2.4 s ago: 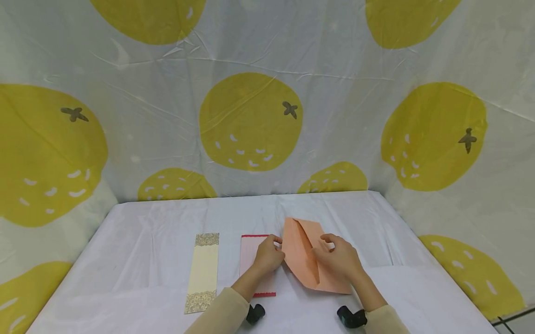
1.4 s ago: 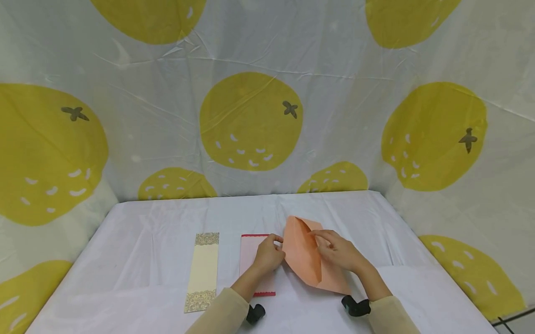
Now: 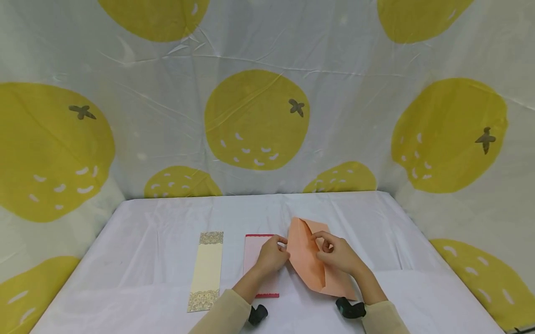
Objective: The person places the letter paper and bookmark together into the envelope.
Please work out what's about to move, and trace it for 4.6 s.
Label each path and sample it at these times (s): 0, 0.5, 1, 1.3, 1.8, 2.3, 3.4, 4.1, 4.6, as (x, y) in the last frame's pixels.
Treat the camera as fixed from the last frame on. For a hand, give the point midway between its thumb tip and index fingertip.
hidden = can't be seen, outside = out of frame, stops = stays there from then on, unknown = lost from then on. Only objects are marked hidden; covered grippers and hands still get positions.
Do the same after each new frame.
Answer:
left hand: (293, 250) (295, 248) (280, 243) (266, 246) (249, 249) (250, 255) (253, 260) (252, 256) (249, 252)

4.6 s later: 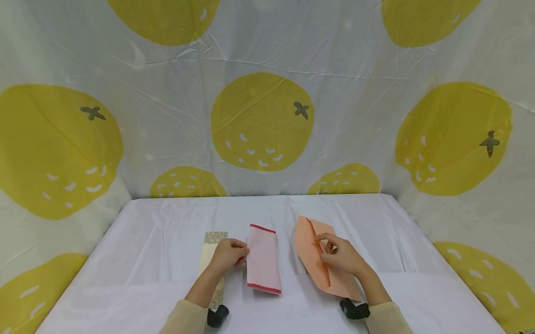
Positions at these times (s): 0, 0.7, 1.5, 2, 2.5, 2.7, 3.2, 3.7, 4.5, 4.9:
pink letter paper with red edges: (263, 259) (272, 247) (294, 248) (300, 248) (301, 248) (304, 249) (310, 250) (309, 248) (312, 250) (314, 252)
left hand: (253, 251) (262, 241) (284, 240) (290, 242) (290, 242) (293, 242) (299, 242) (299, 241) (306, 241) (309, 246)

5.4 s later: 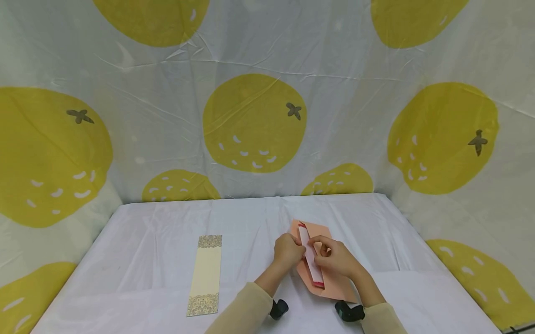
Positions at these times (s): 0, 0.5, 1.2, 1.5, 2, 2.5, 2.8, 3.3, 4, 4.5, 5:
left hand: (307, 249) (310, 250) (313, 251) (309, 249) (296, 247) (270, 247) (245, 255) (217, 266) (197, 270) (196, 272) (201, 273)

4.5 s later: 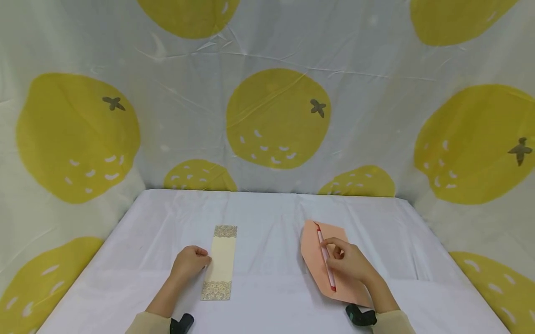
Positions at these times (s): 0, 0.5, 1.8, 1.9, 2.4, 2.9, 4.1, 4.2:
cream bookmark with patterned ends: (221, 262) (221, 262) (231, 264) (233, 263) (249, 261) (270, 257) (305, 254) (307, 255)
left hand: (211, 260) (216, 262) (225, 256) (228, 255) (244, 252) (266, 250) (299, 247) (301, 247)

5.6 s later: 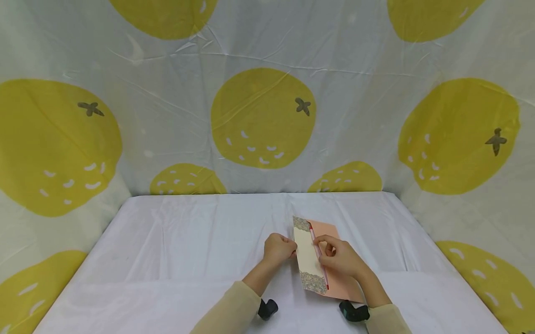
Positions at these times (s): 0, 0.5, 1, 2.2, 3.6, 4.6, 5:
left hand: (300, 249) (302, 249) (309, 252) (312, 252) (319, 253) (322, 253) (323, 256)

